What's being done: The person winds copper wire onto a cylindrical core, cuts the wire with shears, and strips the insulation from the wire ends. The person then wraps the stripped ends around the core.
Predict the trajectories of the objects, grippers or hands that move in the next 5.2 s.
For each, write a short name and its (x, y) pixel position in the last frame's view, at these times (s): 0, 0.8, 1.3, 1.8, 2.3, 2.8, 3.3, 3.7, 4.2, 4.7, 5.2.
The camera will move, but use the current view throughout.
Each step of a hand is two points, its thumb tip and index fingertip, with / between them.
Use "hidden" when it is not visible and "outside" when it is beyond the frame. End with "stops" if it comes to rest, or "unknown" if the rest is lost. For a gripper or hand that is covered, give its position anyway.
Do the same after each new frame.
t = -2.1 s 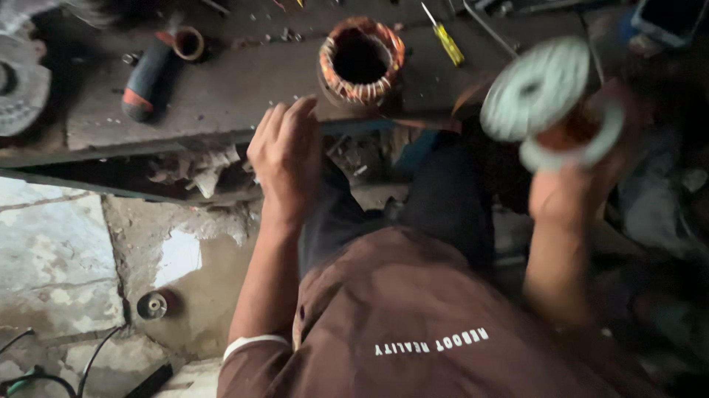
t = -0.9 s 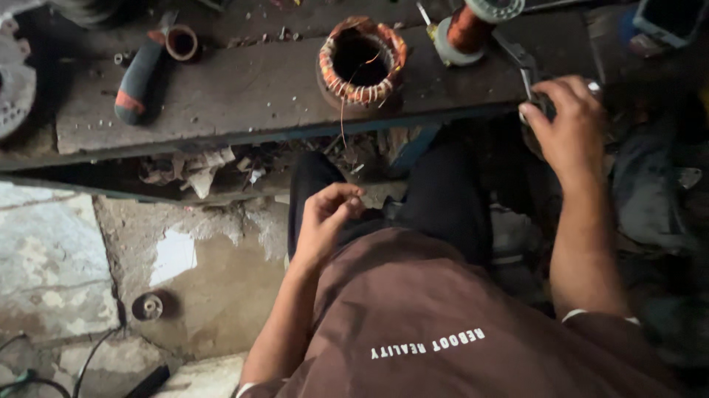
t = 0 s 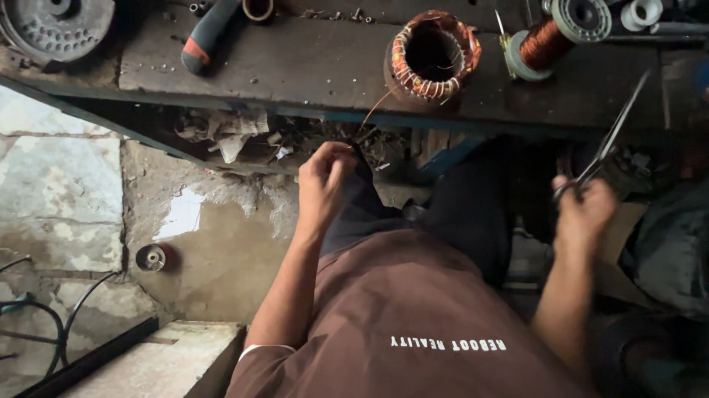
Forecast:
metal shears: (607, 146) (418, 160) (423, 161) (421, 163) (433, 165) (456, 178) (468, 157) (477, 116) (451, 121) (504, 80) (488, 72)
length of thin copper wire: (366, 119) (363, 178) (383, 161) (407, 141) (384, 155) (394, 140) (388, 140) (394, 148) (396, 155) (412, 131) (427, 127)
left hand: (341, 154)/(347, 151) (336, 201)/(317, 222) (333, 181)/(328, 168) (408, 150)/(405, 128) (364, 156)/(382, 160) (365, 144)/(378, 154) (372, 146)/(361, 168) (376, 150)/(360, 173) (378, 142)/(367, 155) (391, 134)/(379, 131) (409, 140)/(418, 138)
right hand: (559, 182)/(573, 186) (439, 219)/(421, 198) (441, 214)/(430, 196) (440, 218)/(427, 202) (449, 224)/(433, 205) (467, 230)/(450, 214) (445, 213)/(448, 196) (425, 156)/(444, 152) (417, 175)/(434, 169) (461, 124)/(480, 119) (456, 105)/(473, 107)

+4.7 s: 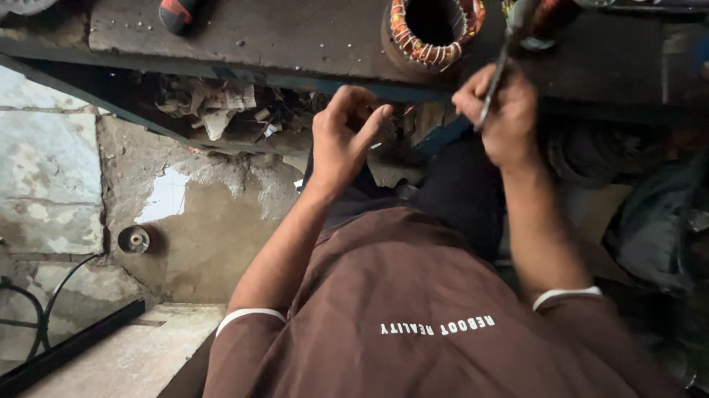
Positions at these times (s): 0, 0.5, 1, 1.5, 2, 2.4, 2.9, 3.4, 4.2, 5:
metal shears: (504, 55) (488, 47) (470, 57) (474, 59) (473, 63) (507, 80) (500, 93) (490, 160) (461, 135) (440, 158)
length of thin copper wire: (408, 109) (422, 106) (413, 125) (409, 118) (444, 112) (454, 115) (447, 112) (442, 112) (448, 114) (423, 127)
left hand: (385, 112)/(373, 109) (404, 120)/(412, 119) (399, 133)/(401, 138) (398, 115)/(390, 115) (442, 114)/(437, 114) (452, 120)/(446, 124) (448, 124)/(448, 125) (441, 109)/(440, 114) (443, 116)/(444, 111) (425, 129)/(425, 130)
right hand: (458, 102)/(478, 97) (452, 83)/(470, 85) (456, 96)/(468, 95) (458, 103)/(467, 106) (450, 108)/(459, 109) (461, 117)/(476, 119) (461, 128)/(476, 123) (466, 205)/(472, 199) (467, 189)/(459, 182) (439, 204)/(450, 200)

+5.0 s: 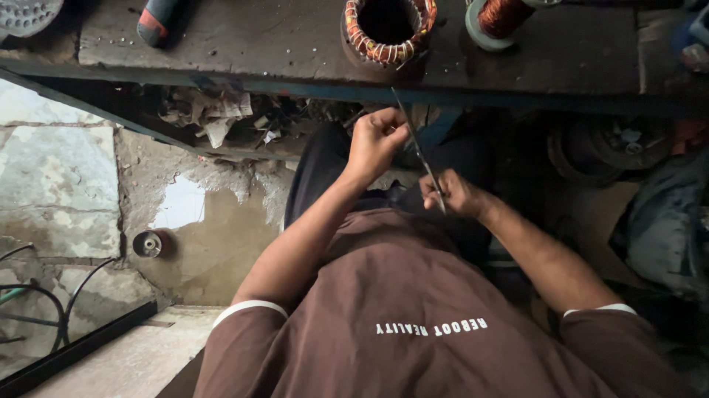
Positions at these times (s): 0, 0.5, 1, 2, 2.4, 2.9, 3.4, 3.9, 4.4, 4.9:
metal shears: (421, 155) (545, 108) (606, 15) (600, 21) stops
length of thin copper wire: (405, 125) (382, 130) (402, 139) (421, 154) (395, 146) (392, 122) (439, 129) (453, 126) (476, 132) (475, 136)
left hand: (407, 127)/(408, 128) (380, 130)/(383, 131) (393, 143)/(399, 142) (414, 148)/(420, 132) (385, 123)/(395, 139) (379, 126)/(387, 125) (423, 133)/(433, 122) (444, 129)/(449, 133) (462, 132)/(467, 139) (462, 143)/(467, 144)
right hand: (427, 202)/(441, 199) (500, 155)/(509, 158) (599, 70)/(630, 46) (431, 156)/(438, 150) (434, 156)/(438, 153) (489, 140)/(492, 140) (455, 133)/(467, 129) (444, 150)/(455, 144) (477, 128)/(494, 127) (481, 130)/(492, 128)

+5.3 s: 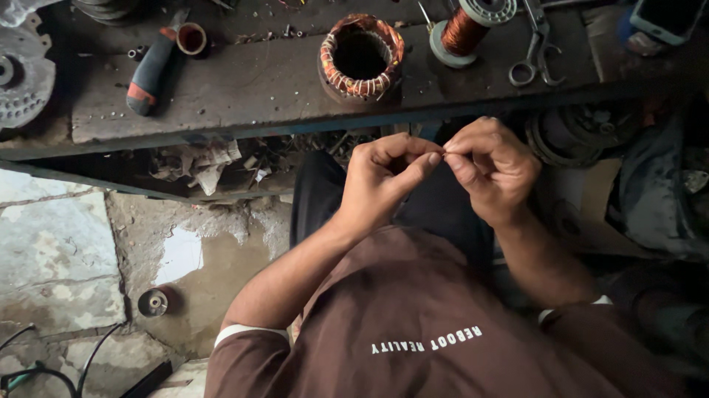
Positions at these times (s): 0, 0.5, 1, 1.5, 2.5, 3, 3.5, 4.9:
length of thin copper wire: (443, 153) (453, 157) (444, 164) (449, 158) (449, 162) (451, 169) (455, 181) (443, 173)
left hand: (434, 159)/(437, 154) (444, 164)/(444, 159) (436, 166)/(439, 170) (436, 163)/(441, 165) (439, 171)/(440, 170) (438, 176)/(440, 178) (440, 184)/(441, 187) (430, 181)/(435, 178)
right hand: (450, 154)/(454, 151) (459, 153)/(464, 155) (458, 157)/(454, 162) (452, 167)/(465, 158) (450, 174)/(459, 167) (451, 179)/(463, 171) (453, 190)/(459, 168) (459, 178)/(453, 177)

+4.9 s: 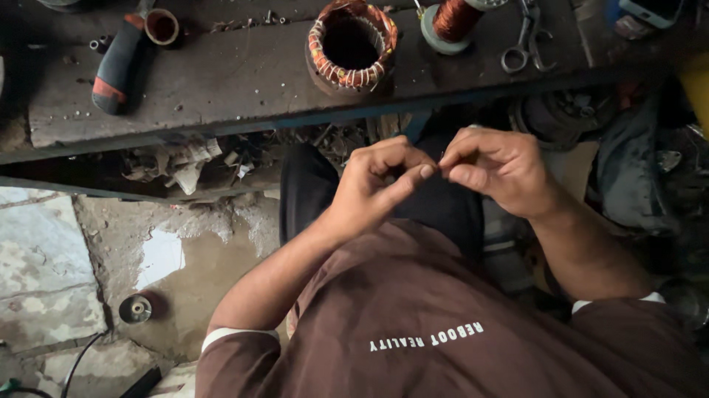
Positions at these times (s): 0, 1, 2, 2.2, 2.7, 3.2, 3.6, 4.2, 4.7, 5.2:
length of thin copper wire: (439, 166) (432, 159) (429, 179) (427, 169) (424, 160) (432, 176) (426, 169) (425, 163) (425, 163) (419, 159)
left hand: (425, 175)/(430, 172) (419, 169)/(419, 172) (416, 183)/(421, 183) (415, 172)/(419, 174) (414, 172)/(413, 162) (422, 183)/(422, 185) (419, 180)/(419, 169) (416, 176)/(418, 168) (418, 174)/(421, 169) (410, 161)/(412, 163)
right hand: (455, 171)/(449, 170) (442, 161)/(446, 155) (431, 186)/(437, 172) (437, 179)/(430, 154) (440, 166)/(430, 144) (438, 166)/(439, 155) (438, 163)/(431, 160) (439, 157)/(439, 150) (432, 161)/(437, 152) (433, 160)/(434, 143)

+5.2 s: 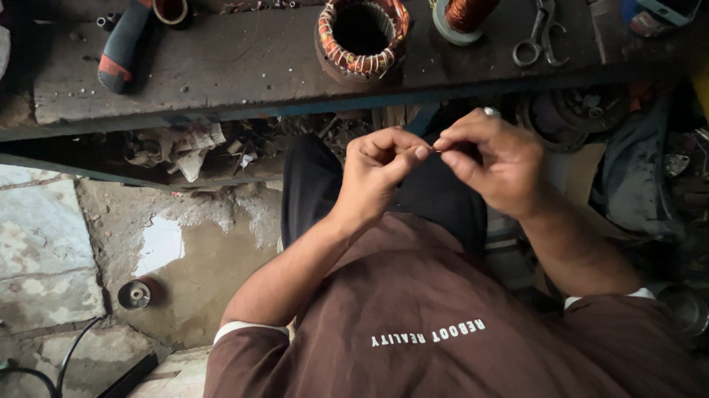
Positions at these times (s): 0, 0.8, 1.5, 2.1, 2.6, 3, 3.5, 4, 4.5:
length of thin copper wire: (432, 149) (441, 142) (437, 138) (436, 155) (441, 155) (437, 151) (440, 160) (442, 154) (443, 161)
left hand: (422, 151)/(424, 154) (432, 150)/(437, 140) (427, 146)/(428, 147) (428, 158)/(431, 159) (432, 161)/(431, 158) (430, 156)/(432, 158) (434, 166)/(435, 167) (432, 167)/(434, 152) (434, 163)/(434, 161)
right hand: (447, 151)/(449, 133) (451, 148)/(476, 138) (446, 150)/(465, 137) (435, 163)/(440, 145) (448, 152)/(453, 146) (437, 160)/(447, 142) (446, 156)/(446, 157) (448, 151)/(450, 155) (451, 158)/(452, 143)

